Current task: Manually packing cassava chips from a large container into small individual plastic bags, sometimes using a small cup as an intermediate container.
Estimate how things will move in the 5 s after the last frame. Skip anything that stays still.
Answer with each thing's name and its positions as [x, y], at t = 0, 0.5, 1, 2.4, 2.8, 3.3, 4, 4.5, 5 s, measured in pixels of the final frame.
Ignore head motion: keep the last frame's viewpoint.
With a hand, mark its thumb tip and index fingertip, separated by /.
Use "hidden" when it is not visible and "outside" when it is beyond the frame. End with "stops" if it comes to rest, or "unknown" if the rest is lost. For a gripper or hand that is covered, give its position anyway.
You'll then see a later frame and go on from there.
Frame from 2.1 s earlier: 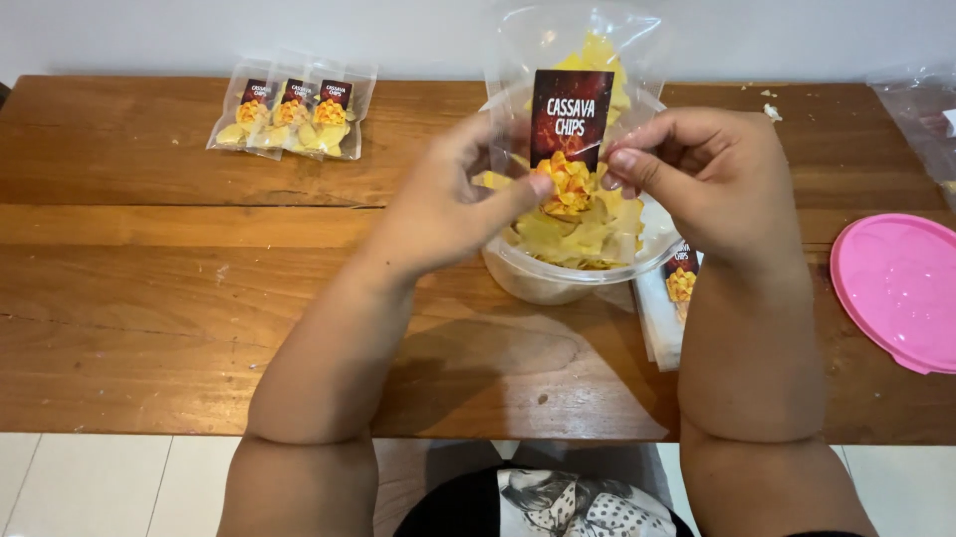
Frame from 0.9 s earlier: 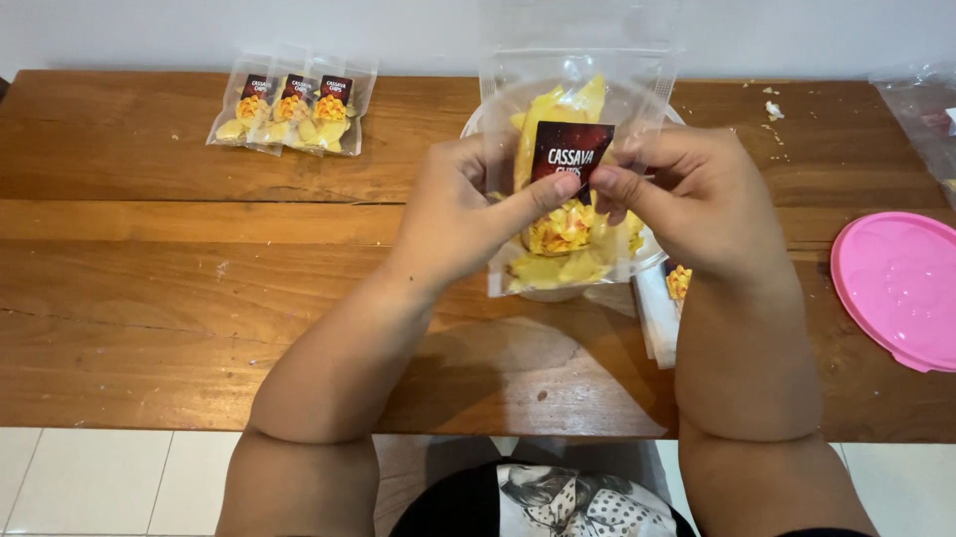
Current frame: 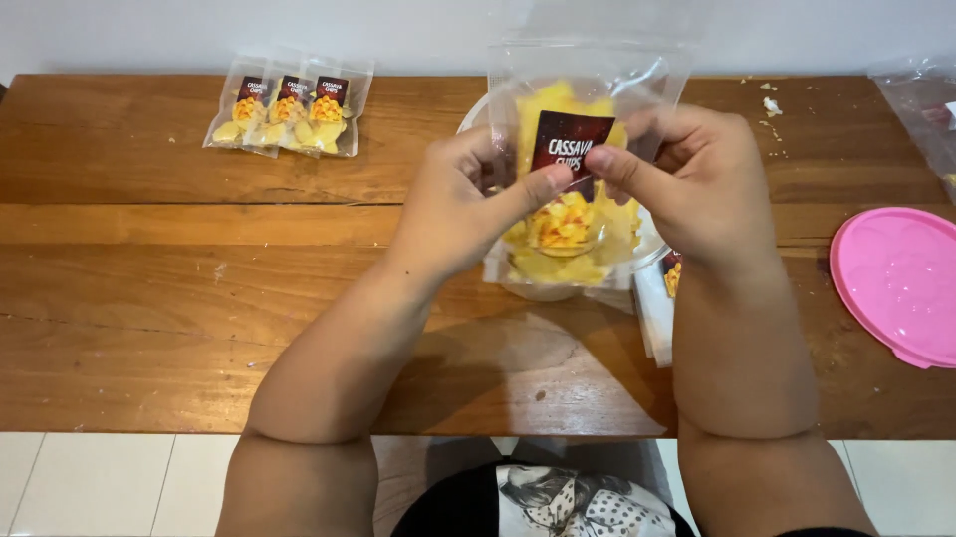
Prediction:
filled cassava chips bag: [572, 161] [592, 131] [531, 162] [387, 104] [368, 116] stops
clear labeled plastic bag: [663, 297] [663, 297] [663, 297] [663, 297] [663, 297] [663, 297] [680, 266] [718, 359] [589, 384]
left hand: [565, 177]/[559, 160] [568, 185]/[539, 187] [455, 192]/[457, 235] [354, 169]/[341, 128] [350, 189]/[353, 172] [653, 373]/[656, 356] [665, 311]/[653, 291] [669, 400]/[629, 356] [581, 415]/[617, 316]
right hand: [590, 154]/[605, 161] [575, 191]/[567, 166] [558, 191]/[589, 238] [400, 113]/[393, 111] [387, 214]/[378, 193] [686, 301]/[695, 298] [717, 262]/[715, 278] [708, 330]/[704, 324] [598, 354]/[613, 321]

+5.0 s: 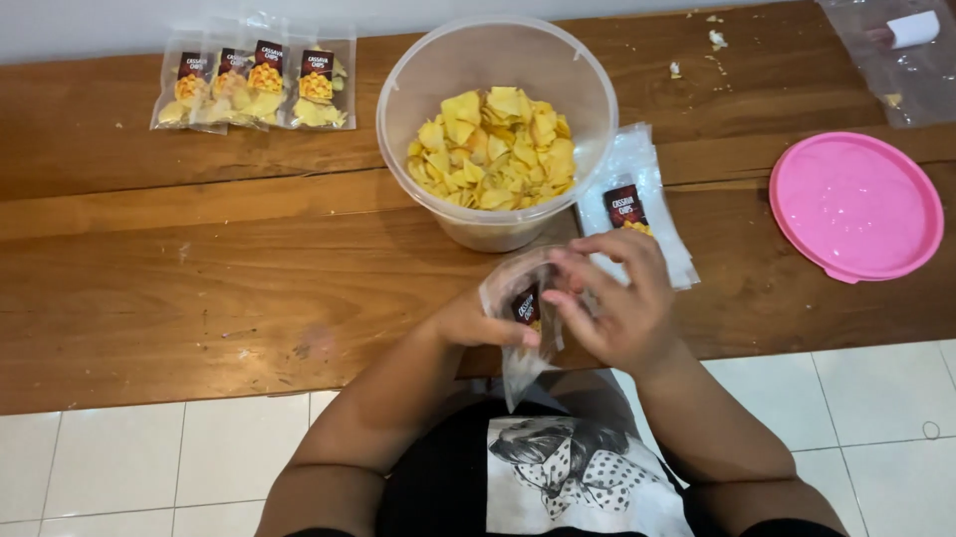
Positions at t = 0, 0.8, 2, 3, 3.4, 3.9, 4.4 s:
clear labeled plastic bag: [526, 310] [517, 318] [443, 311] [496, 304] [488, 288] [476, 275] [455, 274]
yellow cassava chip: hidden hidden hidden hidden hidden [469, 112] [487, 157]
left hand: [536, 346]/[564, 252] [546, 357]/[568, 255] [500, 307]/[498, 264] [562, 327]/[544, 251] [500, 344]/[539, 248] [469, 311]/[530, 254] [468, 304]/[524, 248]
right hand: [545, 288]/[554, 255] [536, 306]/[540, 287] [509, 324]/[500, 321] [546, 327]/[534, 303] [491, 120]/[485, 108] [482, 124]/[469, 92] [476, 133]/[475, 136]

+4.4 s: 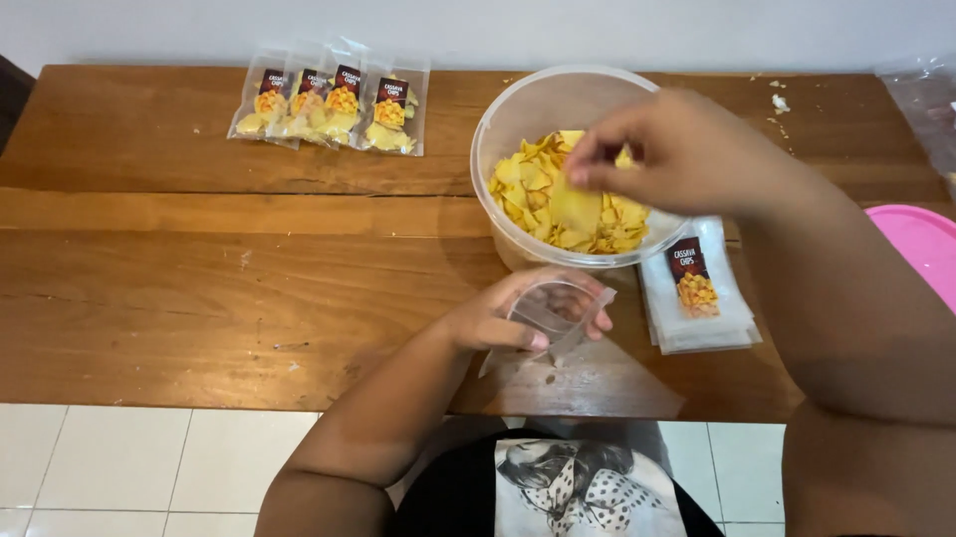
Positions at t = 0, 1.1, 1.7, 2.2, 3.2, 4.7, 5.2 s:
yellow cassava chip: [577, 204] [539, 328] [540, 325] [537, 323] hidden hidden hidden
small yellow cassava chip: hidden hidden hidden hidden hidden [598, 200] [611, 184]
left hand: [547, 347]/[604, 296] [555, 367]/[589, 311] [554, 373]/[598, 299] [553, 366]/[598, 295] [541, 347]/[606, 302] stops
right hand: [570, 181]/[564, 182] [552, 206]/[541, 172] [562, 247]/[523, 177] [582, 222]/[563, 206] [585, 201]/[579, 168] [595, 229]/[578, 192] [589, 210]/[595, 181]

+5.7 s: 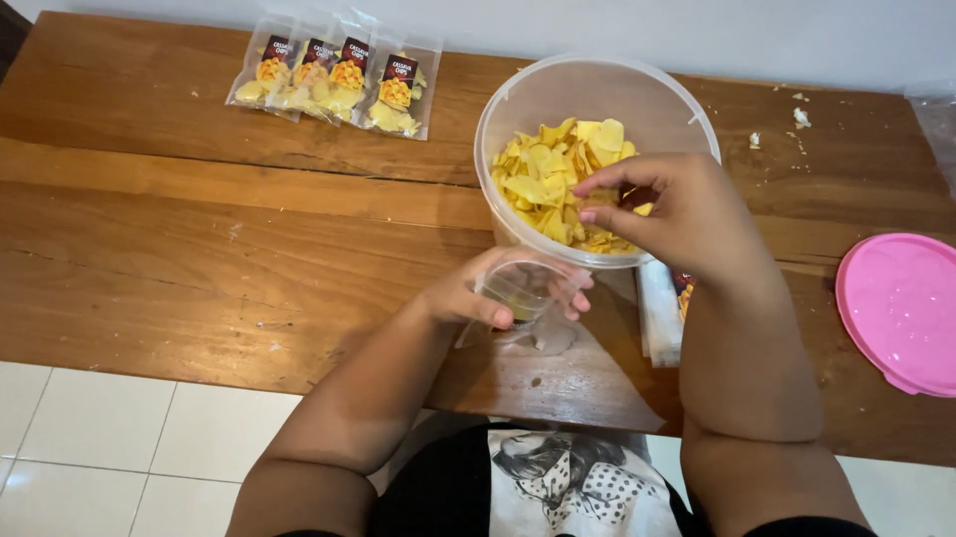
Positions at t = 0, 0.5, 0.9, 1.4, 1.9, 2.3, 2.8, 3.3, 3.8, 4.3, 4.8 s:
clear labeled plastic bag: [521, 300] [523, 313] [523, 311] [543, 309] [545, 319] [547, 319] [544, 314] [542, 321] [533, 323] [534, 322] [546, 313]
small yellow cassava chip: [600, 200] [544, 282] hidden hidden hidden hidden hidden hidden hidden hidden hidden
yellow cassava chip: hidden hidden hidden hidden hidden hidden [609, 216] [623, 174] [539, 266] [539, 293] hidden
left hand: [501, 330]/[581, 274] [520, 348]/[590, 286] [513, 356]/[583, 280] [550, 368]/[591, 291] [548, 379]/[596, 307] [548, 377]/[594, 308] [533, 358]/[596, 294] [523, 336]/[595, 301] [519, 347]/[591, 297] [521, 351]/[593, 306] [561, 366]/[597, 299]
right hand: [581, 222]/[581, 184] [535, 292]/[534, 265] [548, 272]/[532, 271] [602, 252]/[575, 194] [601, 275]/[600, 243] [631, 270]/[607, 238] [609, 237]/[592, 213] [594, 195]/[600, 174] [529, 294]/[532, 276] [558, 296]/[551, 280] [587, 243]/[612, 252]

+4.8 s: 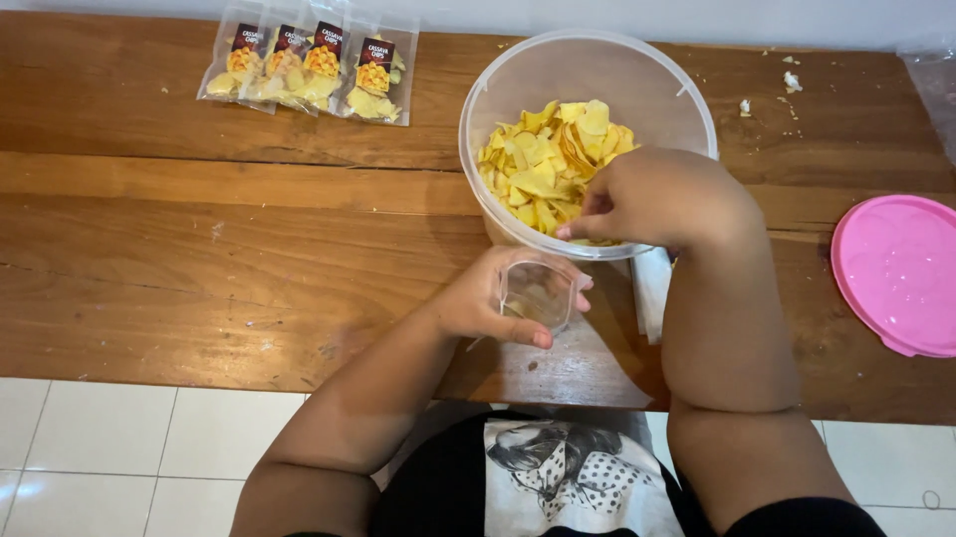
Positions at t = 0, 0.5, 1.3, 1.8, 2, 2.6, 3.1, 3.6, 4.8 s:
clear labeled plastic bag: [533, 300] [537, 303] [539, 306] [526, 288] [520, 281] [519, 287] [521, 291] stops
left hand: [551, 353]/[584, 283] [554, 365]/[591, 294] [549, 355]/[590, 293] [537, 332]/[576, 270] [523, 317]/[565, 259] [518, 309]/[564, 250] [523, 310]/[572, 249] [526, 309]/[569, 255] [519, 319]/[574, 265]
right hand: [572, 226]/[598, 233] [578, 239]/[598, 238] [577, 237]/[595, 242] [569, 226]/[562, 236] [560, 220]/[546, 231] [562, 218]/[560, 226] [580, 227]/[572, 240] [628, 252]/[591, 234] [581, 177]/[578, 157]

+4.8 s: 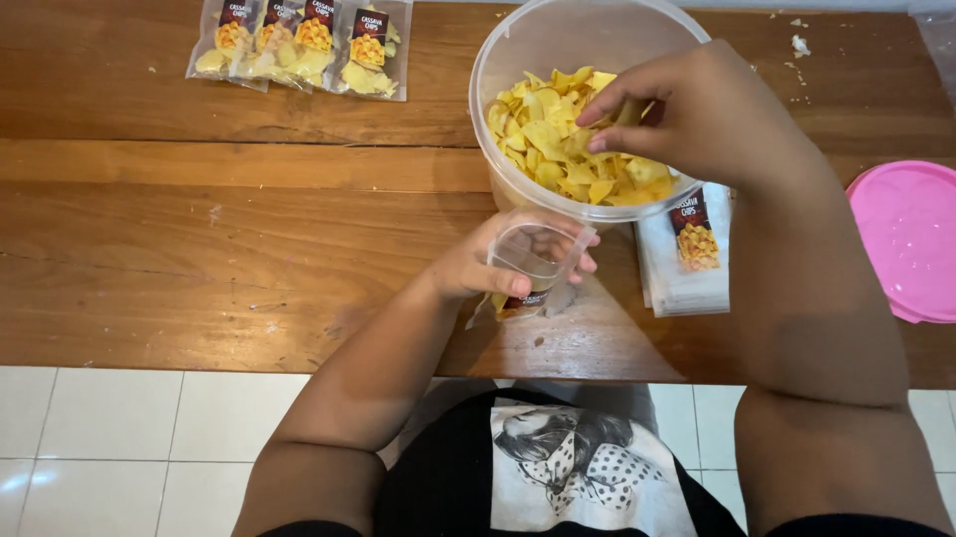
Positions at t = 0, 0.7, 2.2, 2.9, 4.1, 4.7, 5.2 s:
pinch of yellow cassava chips: [609, 122] [550, 236] [528, 268] [527, 272] stops
large yellow cassava chip: hidden hidden hidden hidden [570, 115] [584, 124] [586, 145]
left hand: [528, 292]/[581, 236] [531, 306]/[579, 255] [536, 299]/[587, 234] [533, 306]/[587, 238] [530, 302]/[586, 238] [519, 316]/[589, 255] [518, 294]/[578, 243]
right hand: [588, 146]/[584, 125] [561, 253]/[541, 235] [617, 108]/[589, 31] [632, 122]/[619, 117] [583, 131]/[600, 118] [592, 137]/[598, 129] [594, 160]/[599, 136]

